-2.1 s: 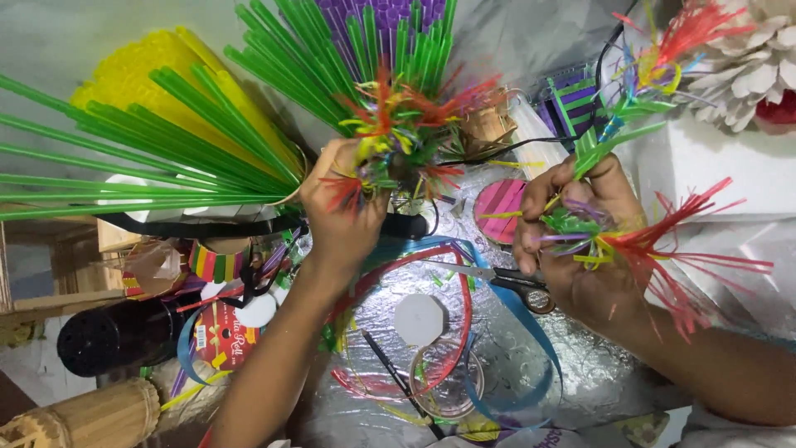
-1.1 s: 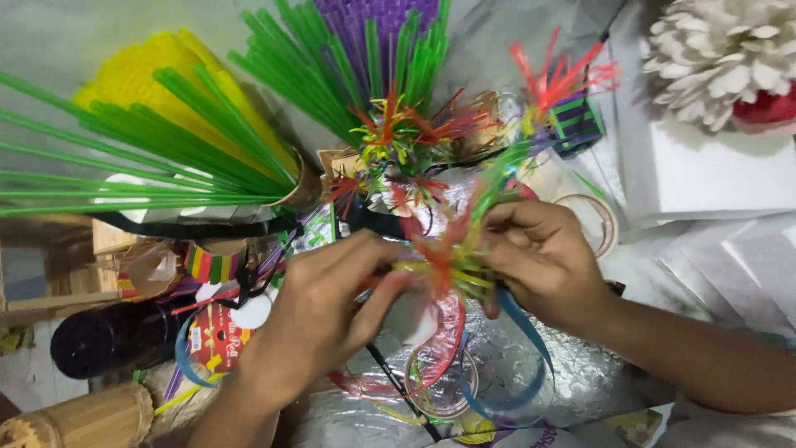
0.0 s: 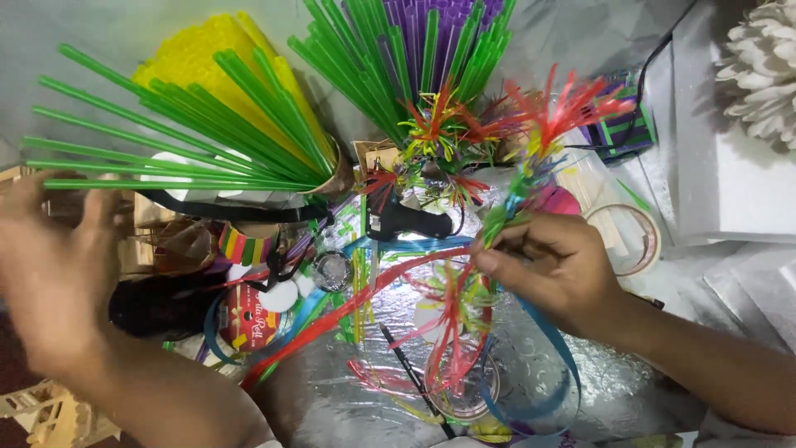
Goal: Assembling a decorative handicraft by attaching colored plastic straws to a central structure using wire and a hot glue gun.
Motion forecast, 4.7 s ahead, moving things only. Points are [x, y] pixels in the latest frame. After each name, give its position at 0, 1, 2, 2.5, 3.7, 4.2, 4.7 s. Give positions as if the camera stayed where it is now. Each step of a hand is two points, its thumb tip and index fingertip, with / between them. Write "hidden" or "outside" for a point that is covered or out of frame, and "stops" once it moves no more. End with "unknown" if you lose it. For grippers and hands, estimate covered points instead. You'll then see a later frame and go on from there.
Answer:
sprig of two red straw flowers: [498, 224] [576, 165] [428, 250] hidden [435, 241] stops
black tape strip: [230, 213] [186, 226] [389, 322] [442, 313] [560, 200] [443, 329] [470, 355]
left hand: [100, 194]/[74, 178] [75, 293]/[82, 293] [380, 354]/[379, 337] [467, 257]/[459, 240] [283, 301]/[288, 303] [304, 333]/[309, 282] [468, 294]/[462, 284]
right hand: [484, 260]/[478, 249] [530, 202]/[531, 182] [461, 262]/[452, 251] [466, 318]/[469, 309] unknown

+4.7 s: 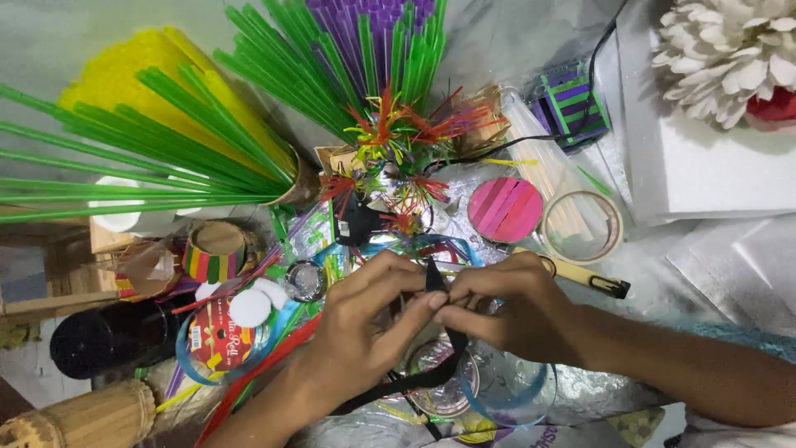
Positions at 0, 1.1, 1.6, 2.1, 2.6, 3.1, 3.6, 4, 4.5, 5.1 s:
sprig of two red straw flowers: [400, 229] [400, 229] [400, 229] [400, 229] [400, 229] [416, 237] [418, 266] [488, 218] [473, 245] [380, 201]
black tape strip: [448, 355] [456, 302] [442, 322] [448, 330] [444, 347] [443, 330] [444, 338] [448, 335] [437, 350] [415, 349]
left hand: [437, 296]/[432, 287] [394, 329]/[383, 327] [437, 332]/[409, 347] [435, 357]/[402, 359] [395, 286]/[374, 287] [423, 263]/[407, 265] [416, 284]/[402, 276] [424, 290]/[410, 272] [435, 257]/[428, 248] [382, 240]/[394, 258]
right hand: [431, 315]/[447, 312] [494, 253]/[488, 248] [447, 332]/[437, 312] [467, 323]/[457, 319] [474, 295]/[456, 284] [462, 272]/[460, 274] [441, 310]/[432, 277] [444, 259]/[441, 260] [432, 260]/[433, 259] [412, 286]/[407, 272]

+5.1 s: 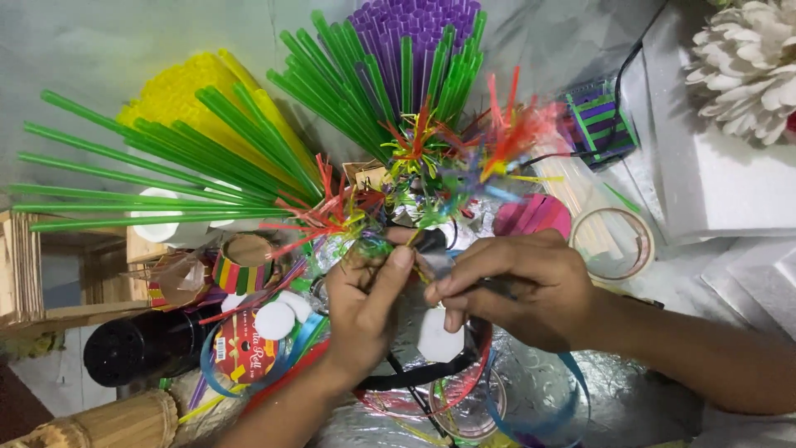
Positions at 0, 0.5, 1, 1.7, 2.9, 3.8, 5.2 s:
sprig of two red straw flowers: [417, 218] [415, 221] [422, 241] [432, 243] [446, 257] [463, 270] [479, 248]
black tape strip: [448, 367] [458, 355] [463, 363] [466, 360] [466, 357] [454, 363] [478, 343]
left hand: [410, 255]/[422, 274] [400, 253]/[412, 240] [417, 274]/[416, 256] [415, 269]/[421, 252] [423, 273]/[429, 276] [442, 287]/[453, 295] [440, 282]/[433, 255]
right hand: [443, 303]/[439, 289] [464, 301]/[449, 297] [441, 294]/[433, 277] [447, 280]/[437, 261] [446, 285]/[463, 276] [492, 329]/[450, 280] [470, 289]/[477, 276]

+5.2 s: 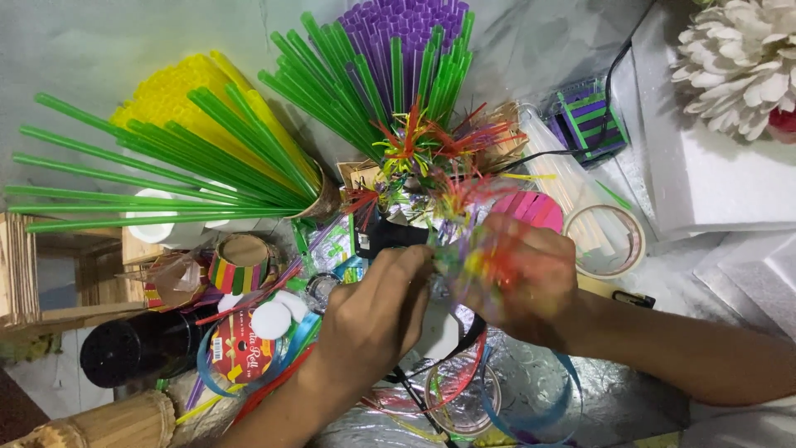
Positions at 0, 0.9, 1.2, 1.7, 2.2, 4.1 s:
sprig of two red straw flowers: [466, 243] [429, 239] [483, 279] [470, 295] [452, 308] [440, 234]
black tape strip: [470, 339] [479, 356] [463, 349] [491, 283] [477, 335] [475, 347]
left hand: [433, 279]/[426, 252] [428, 287]/[423, 295] [447, 329]/[453, 322] [448, 344]/[466, 331] [428, 357]/[439, 357] [431, 278]/[438, 269]
right hand: [461, 285]/[469, 273] [468, 259]/[472, 261] [505, 296]/[516, 274] [470, 307]/[461, 290] [449, 341]/[489, 327] [447, 272]/[446, 244]

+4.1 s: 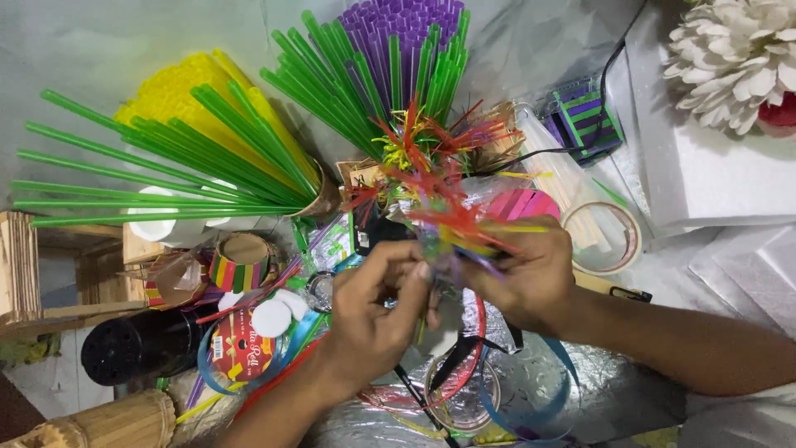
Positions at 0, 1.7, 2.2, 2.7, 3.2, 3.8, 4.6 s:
sprig of two red straw flowers: [438, 230] [460, 224] [436, 235] [410, 217] [401, 237] [407, 224] [400, 218]
left hand: [429, 273]/[436, 265] [423, 276]/[429, 251] [413, 272]/[421, 260] [420, 276]/[433, 274] [428, 281]/[431, 277] [431, 268]/[424, 258] [425, 267]/[414, 270]
right hand: [444, 268]/[444, 241] [454, 279]/[456, 261] [475, 281]/[459, 260] [444, 260]/[443, 247] [446, 265]/[443, 249] [437, 261]/[440, 247] [432, 260]/[439, 246]

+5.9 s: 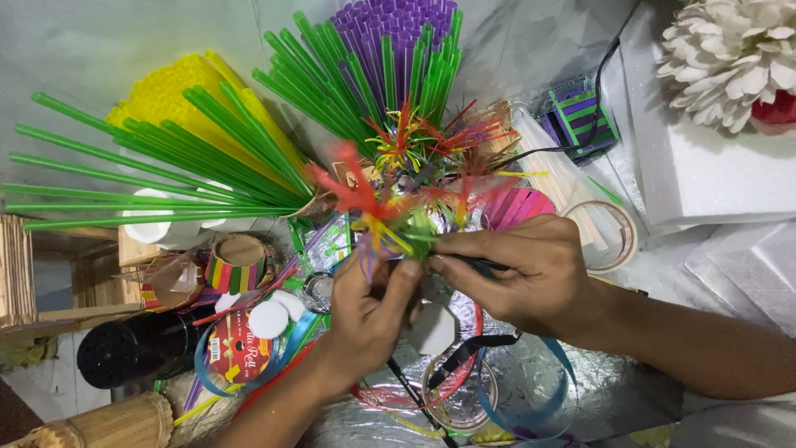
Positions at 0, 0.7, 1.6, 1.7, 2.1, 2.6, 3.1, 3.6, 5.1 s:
sprig of two red straw flowers: [404, 218] [425, 242] [442, 244] [479, 278] [521, 340] [468, 264] [419, 262] [456, 266] [455, 317]
black tape strip: [479, 341] [477, 342] [479, 335] [461, 348] [469, 313] [479, 325] [470, 340] [454, 345] [464, 341]
left hand: [415, 266]/[422, 287] [415, 267]/[421, 249] [430, 289]/[437, 276] [441, 301]/[445, 295] [453, 350]/[458, 345] [415, 303]/[417, 290] [370, 292]/[359, 276] [411, 295]/[401, 276] [429, 347]/[415, 329]
right hand: [433, 262]/[441, 240] [449, 265]/[443, 246] [463, 275]/[464, 256] [484, 289]/[481, 269] [460, 294]/[451, 283] [481, 416]/[447, 363] [452, 383]/[477, 321] [463, 287]/[433, 281] [451, 333]/[442, 315]

